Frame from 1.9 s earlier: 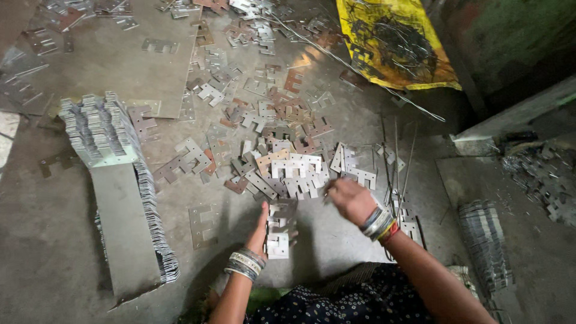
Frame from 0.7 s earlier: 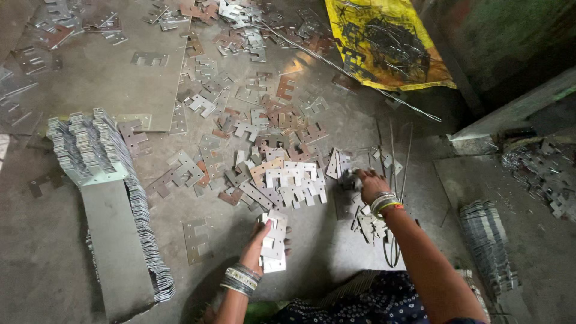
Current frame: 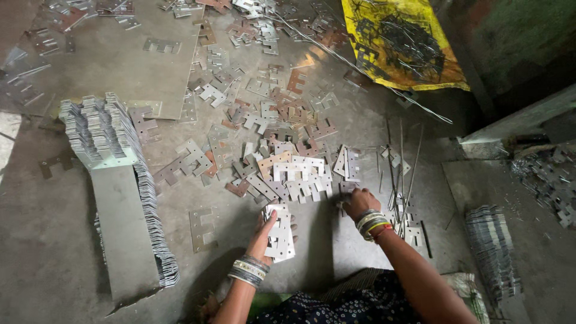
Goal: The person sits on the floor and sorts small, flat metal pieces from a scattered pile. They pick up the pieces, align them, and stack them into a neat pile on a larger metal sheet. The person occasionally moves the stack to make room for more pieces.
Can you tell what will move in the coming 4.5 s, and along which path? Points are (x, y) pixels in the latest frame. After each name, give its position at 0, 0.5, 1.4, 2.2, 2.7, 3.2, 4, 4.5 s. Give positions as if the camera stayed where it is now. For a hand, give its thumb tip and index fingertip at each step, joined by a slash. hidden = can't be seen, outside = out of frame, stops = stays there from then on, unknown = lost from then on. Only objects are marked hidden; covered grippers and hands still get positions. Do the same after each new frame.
stack of E-shaped metal plates: (279, 233) (278, 231) (283, 227) (280, 232) (277, 233) (278, 232) (275, 230) (268, 228)
gray E-shaped metal plate: (347, 196) (336, 216) hidden hidden hidden hidden hidden hidden
gray E-shaped metal plate: (340, 162) (340, 162) (342, 198) hidden hidden hidden hidden hidden
silver E-shaped metal plate: (352, 165) (352, 165) (352, 165) (352, 165) (340, 155) (343, 191) hidden hidden
left hand: (273, 213)/(278, 208) (283, 219)/(275, 210) (279, 223)/(282, 211) (269, 210)/(283, 210) (266, 209)/(284, 213) (268, 210)/(288, 217) (252, 204)/(283, 209) (246, 208)/(269, 207)
right hand: (342, 204)/(354, 194) (342, 210)/(337, 203) (350, 192)/(343, 183) (350, 192)/(349, 186) (355, 166)/(339, 151) (354, 191)/(350, 186) (339, 186)/(341, 175) (304, 180)/(300, 171)

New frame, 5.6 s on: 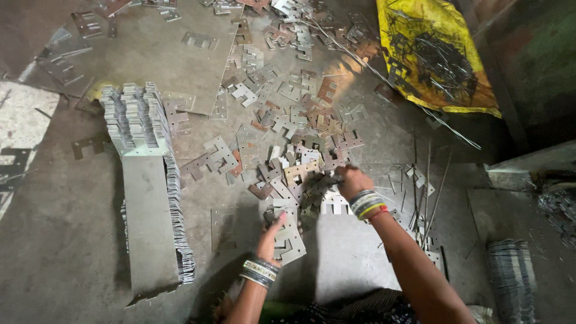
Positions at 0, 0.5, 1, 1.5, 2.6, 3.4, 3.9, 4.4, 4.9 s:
stack of E-shaped metal plates: (286, 232) (280, 230) (273, 225) (269, 225) (277, 225) (279, 228) (276, 226) (277, 229) (274, 226)
left hand: (283, 215)/(293, 217) (270, 212)/(285, 213) (258, 209)/(270, 208) (254, 208)/(265, 206) (276, 216)/(278, 213) (278, 217)/(286, 217) (270, 215)/(280, 211) stops
right hand: (340, 186)/(336, 174) (310, 178)/(297, 166) (309, 204)/(310, 189) (310, 193)/(311, 186) (335, 192)/(322, 178) (320, 198)/(312, 194) (316, 201)/(307, 197) (315, 183)/(314, 179) (324, 172)/(327, 170)

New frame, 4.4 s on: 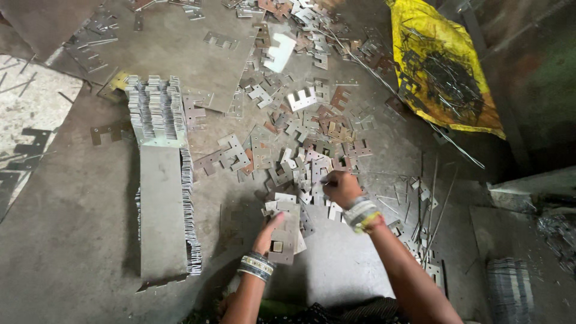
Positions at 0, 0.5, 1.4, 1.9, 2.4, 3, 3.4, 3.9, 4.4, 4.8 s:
stack of E-shaped metal plates: (284, 229) (281, 225) (279, 226) (275, 217) (260, 218) (259, 217) (259, 221) (261, 218) (264, 216) (241, 222)
left hand: (278, 215)/(285, 211) (280, 213)/(289, 212) (264, 204)/(280, 207) (267, 211)/(275, 210) (250, 207)/(258, 205) (251, 207)/(259, 204) (248, 209)/(256, 206) (247, 209)/(256, 205) (251, 207)/(259, 202) (233, 203)/(231, 189)
right hand: (324, 187)/(323, 183) (333, 177)/(336, 176) (324, 203)/(318, 192) (303, 191)/(294, 176) (299, 189)/(294, 177) (304, 178)/(303, 171) (305, 197)/(297, 185) (326, 176)/(324, 161) (319, 188)/(315, 175) (269, 213)/(267, 189)

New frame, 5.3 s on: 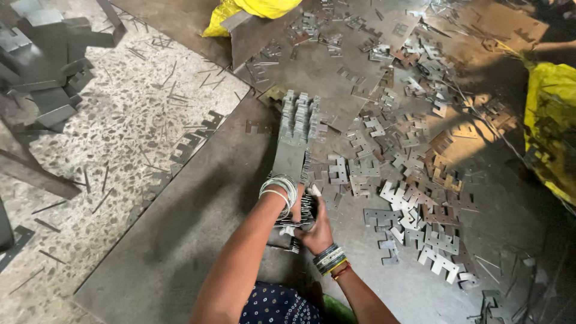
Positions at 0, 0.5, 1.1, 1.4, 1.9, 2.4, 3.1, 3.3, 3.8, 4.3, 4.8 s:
stack of E-shaped metal plates: (298, 211) (289, 206) (287, 209) (289, 204) (287, 205) (286, 163) (293, 147) stops
silver E-shaped metal plate: (439, 262) (439, 262) (439, 262) (439, 262) (439, 262) (439, 262) (439, 262) (439, 262) (439, 262) (439, 262) (422, 251)
left hand: (296, 220)/(296, 197) (260, 180)/(280, 184) (268, 179)/(271, 170) (261, 175)/(277, 172) (281, 190)/(280, 183) (267, 188)/(252, 178) (359, 237)/(354, 220) (371, 255)/(362, 240) (359, 247)/(351, 235) (349, 242)/(337, 229) (344, 241)/(339, 223)
right hand: (294, 228)/(318, 191) (293, 225)/(317, 187) (291, 231)/(313, 190) (289, 227)/(317, 187) (291, 236)/(297, 200) (296, 178)/(295, 155) (386, 222)/(380, 204) (390, 215)/(388, 208) (395, 12)/(390, 8) (463, 248)/(467, 236) (427, 256)/(429, 244)

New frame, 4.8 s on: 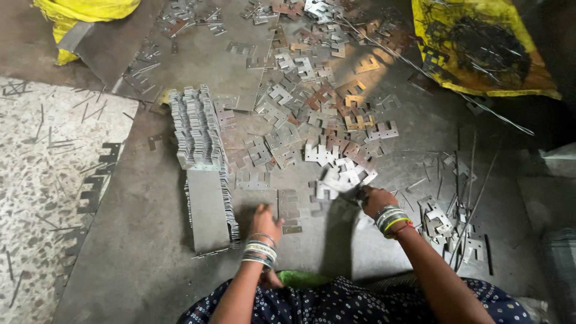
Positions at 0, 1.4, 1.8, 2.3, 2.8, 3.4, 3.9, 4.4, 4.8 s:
stack of E-shaped metal plates: hidden (294, 226) (308, 230) (300, 219) (302, 222) (301, 217) (291, 212) (294, 213) (288, 209)
silver E-shaped metal plate: (360, 198) (351, 222) hidden hidden hidden hidden hidden hidden hidden
left hand: (282, 221)/(273, 205) (294, 217)/(295, 208) (298, 216)/(308, 217) (296, 211)/(301, 206) (304, 222)/(302, 206) (292, 203)/(306, 199) (285, 202)/(286, 191) (282, 197)/(299, 195) (282, 197)/(284, 189)
right hand: (366, 200)/(366, 188) (367, 219)/(362, 212) (346, 221)/(344, 200) (342, 220)/(341, 206) (366, 219)/(374, 208) (337, 196)/(337, 185) (344, 191)/(343, 184) (348, 185)/(350, 174) (354, 194)/(353, 187)

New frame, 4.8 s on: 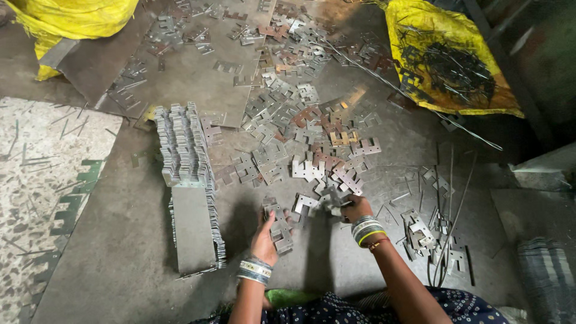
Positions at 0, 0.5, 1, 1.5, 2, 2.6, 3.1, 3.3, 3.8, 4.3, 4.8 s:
stack of E-shaped metal plates: (278, 226) (287, 234) (284, 231) (285, 234) (289, 232) (287, 233) (292, 232) (285, 235) stops
left hand: (272, 214)/(273, 206) (281, 216)/(292, 215) (276, 216)/(282, 212) (288, 219)/(286, 216) (284, 215)/(289, 215) (261, 213)/(285, 214) (265, 211)/(291, 214) (260, 216)/(287, 218) (274, 219)/(278, 217) (259, 215)/(281, 213) (265, 210)/(284, 212)
right hand: (341, 210)/(340, 203) (316, 216)/(314, 196) (335, 192)/(337, 179) (351, 195)/(348, 188) (347, 209)/(350, 199) (334, 200)/(323, 190) (318, 213)/(315, 197) (316, 179)/(313, 170) (320, 216)/(320, 202) (336, 190)/(333, 179) (351, 210)/(349, 201)

